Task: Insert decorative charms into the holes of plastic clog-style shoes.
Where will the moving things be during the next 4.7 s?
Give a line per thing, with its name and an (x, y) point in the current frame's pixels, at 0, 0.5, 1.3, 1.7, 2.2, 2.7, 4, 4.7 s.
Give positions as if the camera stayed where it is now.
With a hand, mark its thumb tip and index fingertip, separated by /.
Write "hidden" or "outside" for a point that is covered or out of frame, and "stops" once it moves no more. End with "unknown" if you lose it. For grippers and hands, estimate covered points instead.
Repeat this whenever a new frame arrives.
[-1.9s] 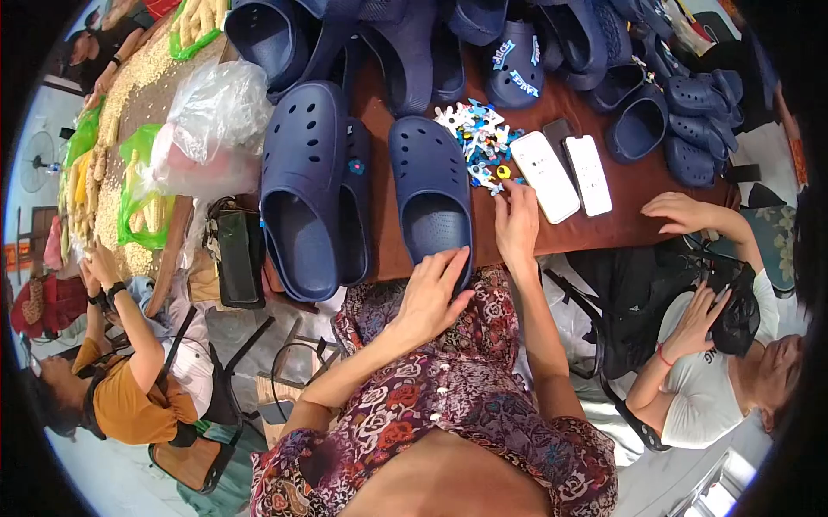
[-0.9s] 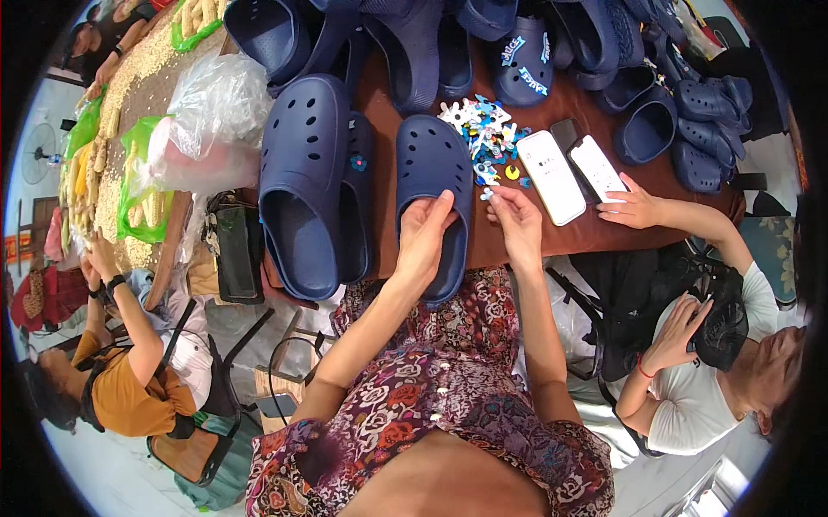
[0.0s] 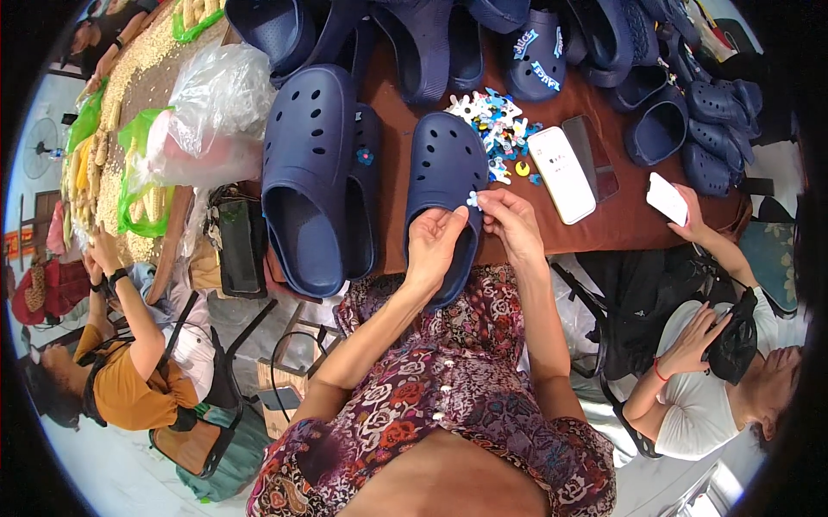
navy clog: (445, 198) (443, 199) (441, 197) (433, 203) (425, 215) (413, 215) (433, 220) (431, 219)
small white charm: (472, 199) (468, 198) (465, 195) (458, 200) (451, 220) (438, 228) (461, 224) (462, 224)
white and yellow character charm: hidden hidden hidden hidden hidden hidden (505, 169) (475, 172)
left hand: (461, 208)/(468, 207) (458, 209)/(467, 206) (448, 203)/(459, 201) (397, 198)/(422, 189) (391, 216)/(413, 204) (366, 227)/(396, 209) (420, 204)/(431, 186) (434, 206)/(438, 184)
right hand: (482, 197)/(477, 195) (476, 199)/(476, 198) (471, 198)/(475, 198) (474, 221)/(474, 210) (498, 197)/(499, 189) (464, 202)/(462, 184) (508, 179)/(514, 168) (485, 181)/(483, 163)

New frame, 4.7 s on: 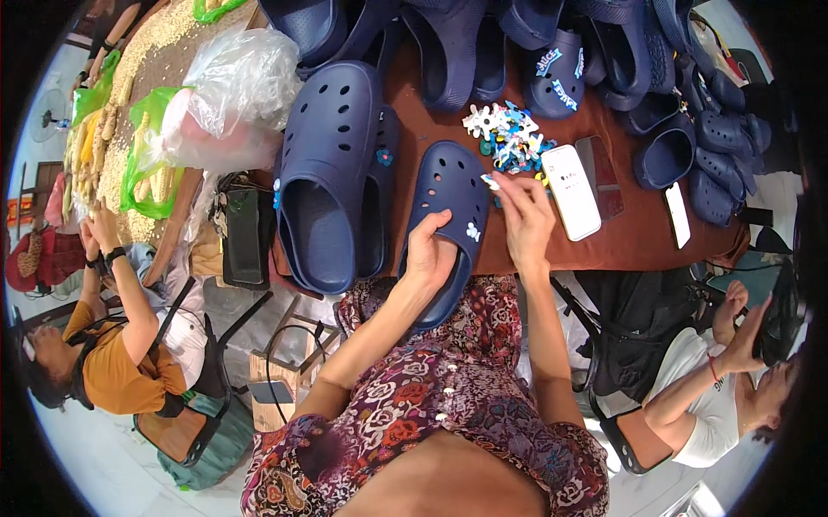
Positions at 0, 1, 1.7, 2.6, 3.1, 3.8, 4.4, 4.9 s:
white and yellow character charm: (490, 182) (476, 183) (474, 182) (475, 183) (472, 183) stops
right hand: (499, 192)/(499, 175) (483, 187)/(482, 169) (481, 179)/(475, 168) (480, 179)/(477, 174) (471, 183)/(480, 166) (469, 182)/(478, 162) (476, 183)/(483, 166) (467, 192)/(483, 177)

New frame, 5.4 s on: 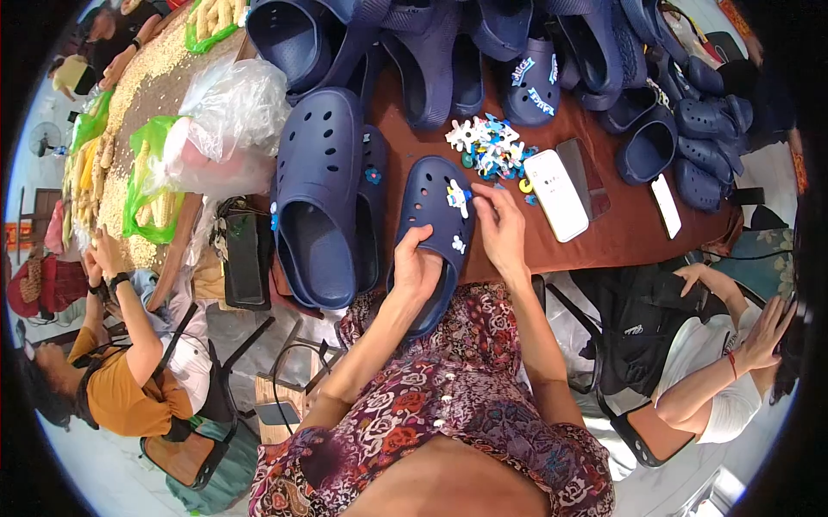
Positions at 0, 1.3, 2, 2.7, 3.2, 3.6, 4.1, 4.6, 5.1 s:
navy clog: (432, 238) (432, 237) (432, 237) (426, 243) (427, 248) (424, 250) (424, 253) (431, 258) (434, 253)
small white charm: (458, 244) (457, 242) (463, 255) (468, 265) (465, 272) (464, 273) (462, 274) stops
white and yellow character charm: (457, 198) (457, 197) (466, 209) (476, 221) (478, 227) (476, 230) (475, 234) (483, 242) (480, 235)
white heart charm: hidden (498, 197) (466, 188) (465, 196) (468, 199) (461, 201) (457, 199) (468, 208) (460, 202)
left hand: (429, 226)/(435, 205) (416, 221)/(430, 200) (431, 238)/(443, 211) (451, 252)/(455, 231) (450, 255)/(455, 235) (444, 247)/(454, 228) (439, 244)/(451, 221) (447, 257)/(460, 232) (436, 248)/(450, 228)
right hand: (481, 200)/(478, 189) (498, 207)/(500, 195) (473, 188)/(468, 180) (472, 195)/(468, 190) (475, 195)/(473, 191) (471, 201)/(469, 196) (464, 206)/(462, 193) (471, 210)/(462, 180) (463, 206)/(460, 175)

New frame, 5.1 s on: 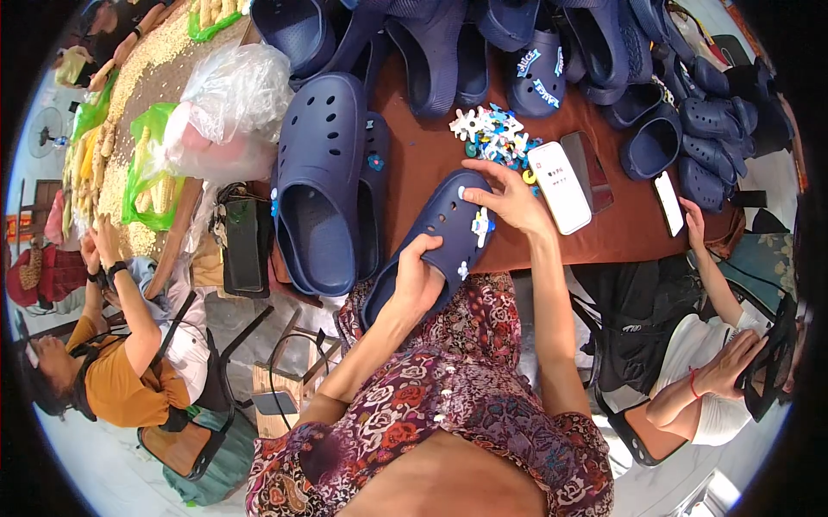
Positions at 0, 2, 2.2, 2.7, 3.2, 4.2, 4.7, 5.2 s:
navy clog: (435, 243) (434, 235) (434, 235) (435, 234) (424, 229) (428, 208) (463, 181) (530, 9)
small white charm: (463, 270) (475, 256) (476, 255) (476, 252) (468, 248) (454, 220) (498, 191) outside
white and yellow character charm: (481, 226) hidden hidden hidden hidden (455, 173) (495, 137) outside
white heart charm: (462, 193) (469, 179) (470, 179) (467, 177) (462, 169) (425, 149) (461, 111) outside
blue flower charm: hidden (453, 212) (452, 211) (450, 212) (445, 204) (412, 181) (450, 148) outside
left hand: (438, 238)/(452, 218) (432, 228)/(450, 219) (433, 229)/(451, 219) (433, 229)/(453, 218) (430, 222)/(447, 213) (404, 211)/(416, 194) (452, 201)/(466, 181) (322, 232)/(320, 207)
right hand: (465, 196)/(463, 165) (458, 210)/(458, 200) (456, 211)/(458, 202) (455, 210)/(463, 205) (451, 201)/(458, 197) (453, 254)/(475, 217) (464, 256)/(476, 231) (560, 71)/(559, 50)

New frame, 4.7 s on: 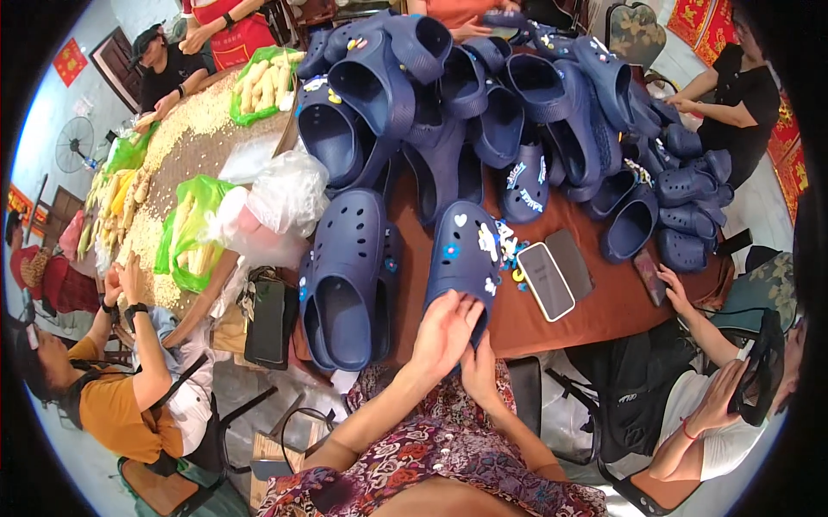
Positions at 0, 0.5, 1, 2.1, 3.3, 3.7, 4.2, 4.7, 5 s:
navy clog: (462, 278) (514, 130) (505, 68) (513, 126) stops
navy clog: (344, 277) (344, 277) (344, 277) (349, 272) (439, 315) stops
small white charm: (490, 286) (549, 109) hidden hidden hidden hidden hidden hidden hidden
white and yellow character charm: (488, 240) (535, 69) (516, 24) hidden hidden hidden hidden hidden hidden
white heart charm: (461, 220) (499, 48) hidden hidden hidden hidden hidden hidden hidden
blue flower charm: (452, 251) (496, 74) (486, 22) hidden hidden hidden hidden hidden hidden
left hand: (451, 294)/(464, 278) (351, 310)/(352, 291) (329, 304)/(330, 288) (321, 286)/(313, 259) (424, 330)/(423, 301) (419, 330)/(417, 302) (444, 363)/(445, 330) (455, 313)/(458, 303) (452, 299)/(456, 304)
right hand: (463, 342)/(473, 321) (536, 181)/(538, 161) (522, 77)/(538, 80) (464, 246)/(465, 232) (460, 343)/(471, 314) (491, 308)/(492, 297) (492, 287)/(501, 276) (492, 288)/(499, 283) (489, 287)/(491, 284)

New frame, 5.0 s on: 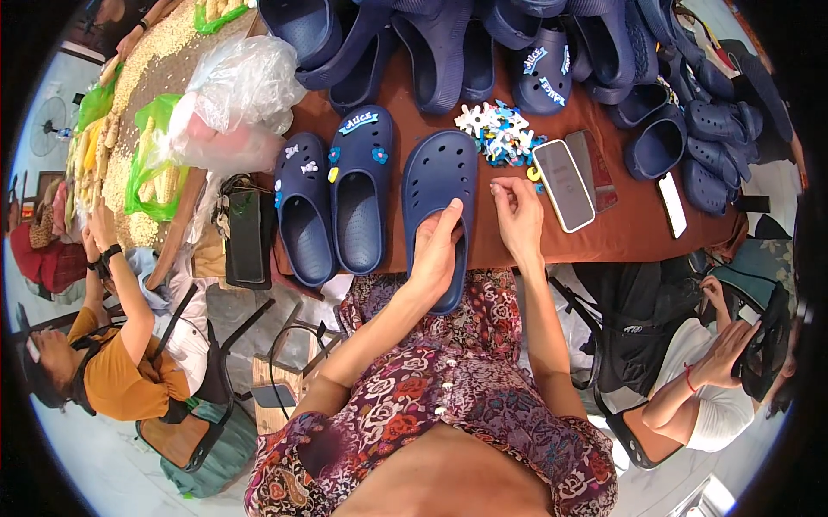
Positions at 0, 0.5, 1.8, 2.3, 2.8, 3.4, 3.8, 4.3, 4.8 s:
small pink and white charm: (494, 189) (475, 193) (470, 201) (467, 201) (468, 197) (467, 197) (464, 211) stops
left hand: (456, 200)/(460, 207) (453, 202)/(463, 200) (456, 212)/(464, 207) (455, 213)/(464, 208) (427, 204)/(442, 203) (411, 201)/(433, 198) (408, 216)/(429, 211) (403, 218)/(426, 212) (409, 219)/(428, 219)
right hand: (499, 188)/(501, 184) (481, 189)/(475, 187) (476, 197)/(477, 197) (469, 197)/(476, 199) (494, 223)/(499, 210) (458, 244)/(481, 205) (475, 248)/(488, 221) (502, 178)/(504, 169) (494, 143)/(505, 131)

